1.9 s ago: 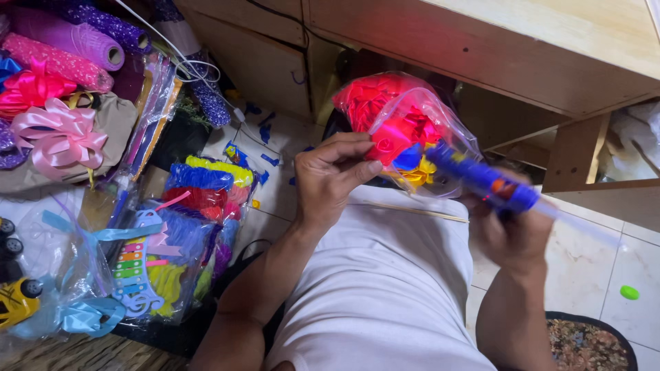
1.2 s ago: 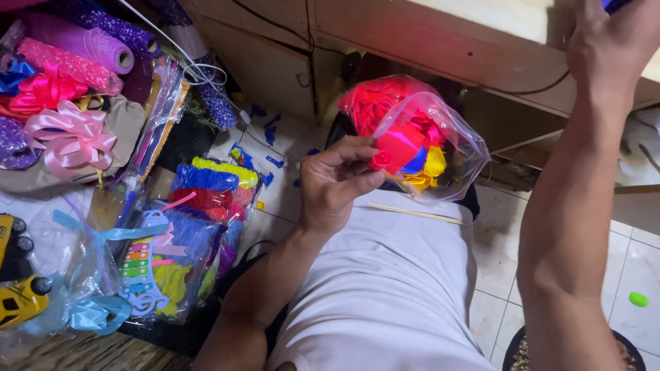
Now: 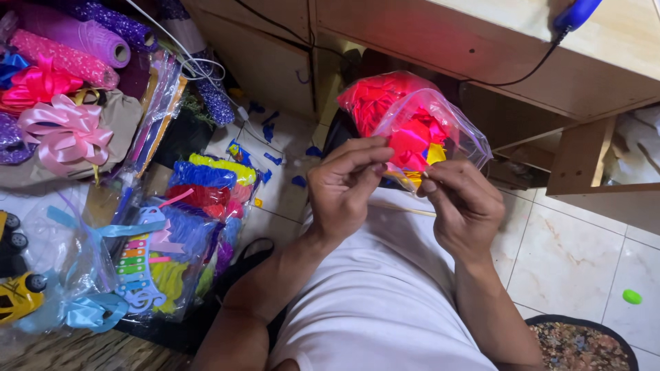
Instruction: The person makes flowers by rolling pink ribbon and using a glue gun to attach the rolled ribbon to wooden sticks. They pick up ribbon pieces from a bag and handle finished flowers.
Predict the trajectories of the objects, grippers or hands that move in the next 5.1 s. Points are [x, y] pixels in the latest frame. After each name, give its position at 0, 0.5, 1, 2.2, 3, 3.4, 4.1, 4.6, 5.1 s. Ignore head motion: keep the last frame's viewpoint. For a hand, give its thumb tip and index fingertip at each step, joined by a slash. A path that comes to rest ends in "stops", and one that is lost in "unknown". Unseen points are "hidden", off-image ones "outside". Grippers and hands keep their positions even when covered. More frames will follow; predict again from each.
pink ribbon rose on a wooden stick: [409, 159] [413, 159] [402, 160] [405, 171] [403, 181] [400, 182] [400, 183] [399, 179] [421, 184]
pink ribbon petal: [406, 141] [400, 144] [408, 148] [417, 154] [408, 160] [414, 163] [422, 175] [424, 180] [434, 186]
left hand: [387, 163]/[388, 151] [386, 163]/[384, 151] [389, 167]/[388, 155] [418, 190]/[394, 145] [411, 199]/[387, 164] [411, 201]/[391, 168] [422, 201]/[407, 167] [406, 195]/[395, 167] [426, 200]/[416, 172]
right hand: [419, 176]/[424, 173] [423, 175]/[432, 171] [418, 169]/[427, 169] [413, 188]/[420, 186] [415, 188]/[420, 186] [414, 191]/[420, 190] [416, 197]/[418, 197] [450, 192]/[439, 175] [439, 194]/[438, 184]

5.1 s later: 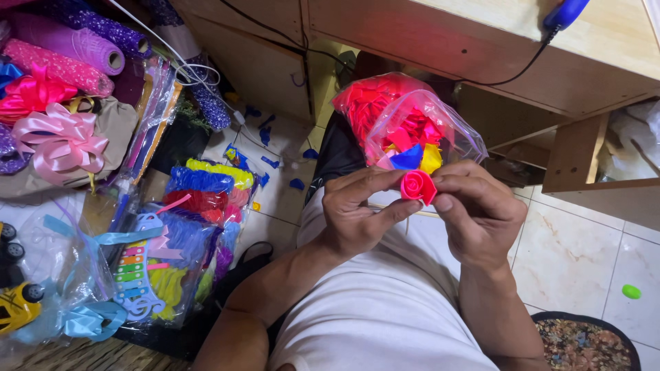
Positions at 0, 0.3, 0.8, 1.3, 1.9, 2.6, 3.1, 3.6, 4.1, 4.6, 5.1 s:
blue hot glue gun: [564, 12] [564, 12] [564, 12] [564, 12] [564, 12] [564, 12] [564, 12] outside [557, 142] [514, 152] [494, 165]
pink ribbon rose on a wooden stick: [415, 185] [420, 191] [408, 190] [393, 178] [373, 161] [409, 170] [398, 155] [399, 146] [392, 134] [395, 141] [389, 138]
pink ribbon petal: hidden hidden hidden hidden [398, 139] [449, 161] [425, 149] [426, 145] [414, 129] [416, 134] [410, 132]
left hand: [420, 202]/[410, 174] [425, 207]/[418, 181] [415, 207]/[408, 178] [407, 198]/[401, 182] [387, 180]/[379, 165] [418, 189]/[413, 172] [405, 174]/[405, 157] [407, 168]/[406, 152] [399, 154]/[398, 140] [405, 162]/[402, 149] [399, 158]/[399, 143]
right hand: [433, 195]/[432, 185] [427, 197]/[437, 181] [433, 206]/[421, 167] [389, 204]/[393, 200] [398, 152]/[403, 129] [435, 168]/[448, 144] [538, 66]/[557, 70] outside [526, 180]/[549, 148] [504, 175]/[508, 165] [486, 193]/[506, 177]

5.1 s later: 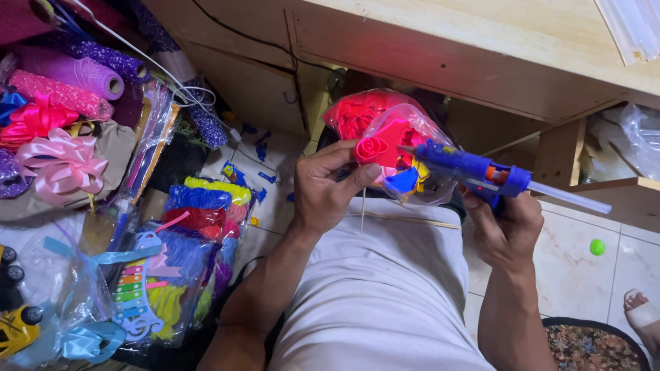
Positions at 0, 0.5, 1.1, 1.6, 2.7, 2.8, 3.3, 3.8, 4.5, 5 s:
blue hot glue gun: [471, 170] [486, 158] [548, 6] [521, 21] stops
pink ribbon rose on a wooden stick: [369, 148] [363, 149] [385, 177] [382, 169] [441, 168] [434, 175] [394, 175] [395, 174] [404, 181] [436, 158]
pink ribbon petal: [389, 141] [385, 142] [405, 157] [406, 152] [421, 174] [416, 177] [412, 174] [405, 184] hidden hidden
pink ribbon petal: hidden hidden hidden hidden hidden [420, 154] [377, 124] [376, 123] [388, 129] [386, 149]
left hand: [379, 166]/[379, 152] [372, 165]/[371, 149] [394, 194]/[385, 162] [394, 191]/[387, 165] [418, 208]/[412, 174] [407, 198]/[401, 167] [391, 191]/[359, 140] [393, 190]/[360, 139] [404, 196]/[371, 145] [378, 177]/[370, 154]
right hand: [469, 198]/[487, 181] [490, 186]/[490, 181] [538, 5]/[550, 8] [381, 205]/[378, 195] [418, 198]/[420, 198] [407, 203]/[409, 200] [401, 212]/[403, 191] [410, 199]/[405, 185] [417, 192]/[415, 180] [437, 174]/[448, 165]

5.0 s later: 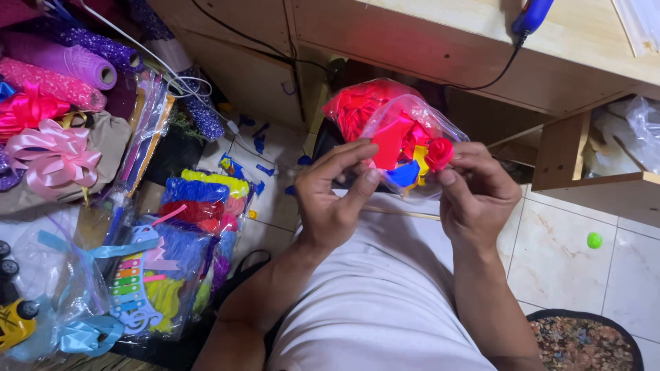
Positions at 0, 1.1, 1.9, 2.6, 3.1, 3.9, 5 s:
pink ribbon rose on a wooden stick: [439, 153] [407, 177] [407, 191] [410, 195] [411, 204] [406, 196] [383, 205]
pink ribbon petal: [388, 143] [411, 160] [422, 181] hidden hidden hidden hidden
left hand: [379, 173]/[372, 149] [412, 195]/[394, 151] [413, 207]/[394, 170] [416, 210]/[397, 174] [414, 214]/[398, 188] [420, 211]/[401, 178] [437, 198]/[401, 220]
right hand: [440, 169]/[451, 160] [417, 180]/[437, 177] [416, 199]/[433, 182] [420, 201]/[417, 192] [418, 207]/[419, 203] [418, 203]/[417, 190] [398, 202]/[399, 210]

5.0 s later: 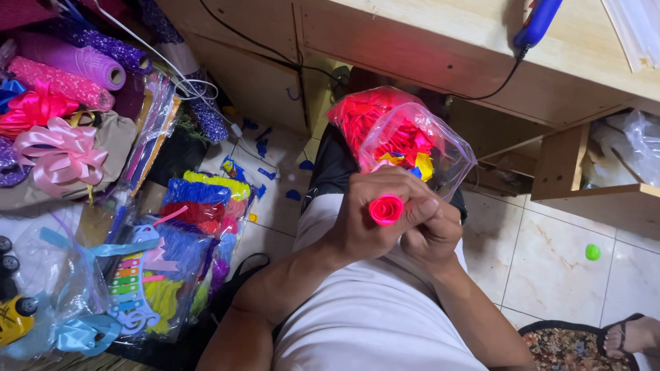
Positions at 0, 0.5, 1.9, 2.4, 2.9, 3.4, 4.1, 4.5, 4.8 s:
blue hot glue gun: [538, 21] [538, 21] [538, 21] [538, 21] [538, 21] [538, 21] outside [573, 107] [513, 163]
pink ribbon rose on a wooden stick: [386, 209] [390, 230] [359, 199] [355, 187] [367, 186] [369, 184] [338, 169] stops
pink ribbon petal: hidden hidden hidden [423, 170] [414, 167] [406, 160] [376, 150] [386, 149] [387, 147]
left hand: [439, 203]/[404, 223] [447, 227]/[408, 248] [396, 195]/[382, 204] [392, 181]/[387, 178] [406, 181]/[404, 173] [406, 182]/[393, 183] [366, 164]/[366, 155] [371, 160]/[370, 152] [375, 162]/[375, 142]
right hand: [400, 206]/[400, 214] [383, 222]/[386, 225] [423, 153]/[422, 148] [445, 169]/[452, 164] [432, 163]/[454, 141] [427, 163]/[439, 153] [558, 15]/[568, 23] [528, 139]/[544, 113] [474, 186]/[472, 174]

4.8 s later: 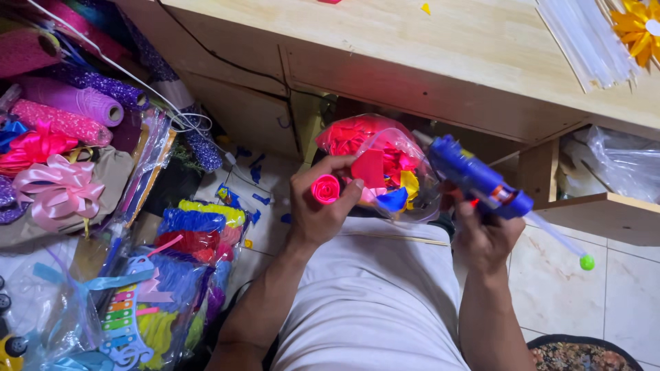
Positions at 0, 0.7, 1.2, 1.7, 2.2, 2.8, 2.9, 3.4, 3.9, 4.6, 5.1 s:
blue hot glue gun: [477, 177] [448, 193] [444, 193] [433, 204] [475, 120] [481, 54] stops
pink ribbon rose on a wooden stick: [326, 189] [327, 192] [327, 195] [317, 190] [320, 197] [350, 201] [355, 201] [387, 204] [404, 190] [490, 192] [408, 207]
pink ribbon petal: [368, 168] [371, 167] [369, 167] [361, 161] [369, 173] [393, 195] [394, 196] [411, 205] [391, 201] [376, 185] [380, 202]
left hand: [358, 182]/[357, 164] [356, 182]/[356, 167] [358, 181]/[358, 168] [353, 176]/[350, 166] [359, 185]/[355, 174] [376, 204]/[376, 189] [377, 205]/[377, 190] [391, 220]/[374, 217] [377, 203]/[383, 196] [365, 188]/[363, 189] [376, 211]/[368, 211]
right hand: [452, 200]/[450, 189] [443, 213]/[444, 203] [438, 211]/[438, 205] [429, 218]/[433, 219] [477, 131]/[482, 135] [485, 56]/[538, 36] [505, 83]/[545, 67] [380, 222]/[383, 197] [381, 220]/[398, 183] [440, 204]/[447, 210] [389, 211]/[391, 210]

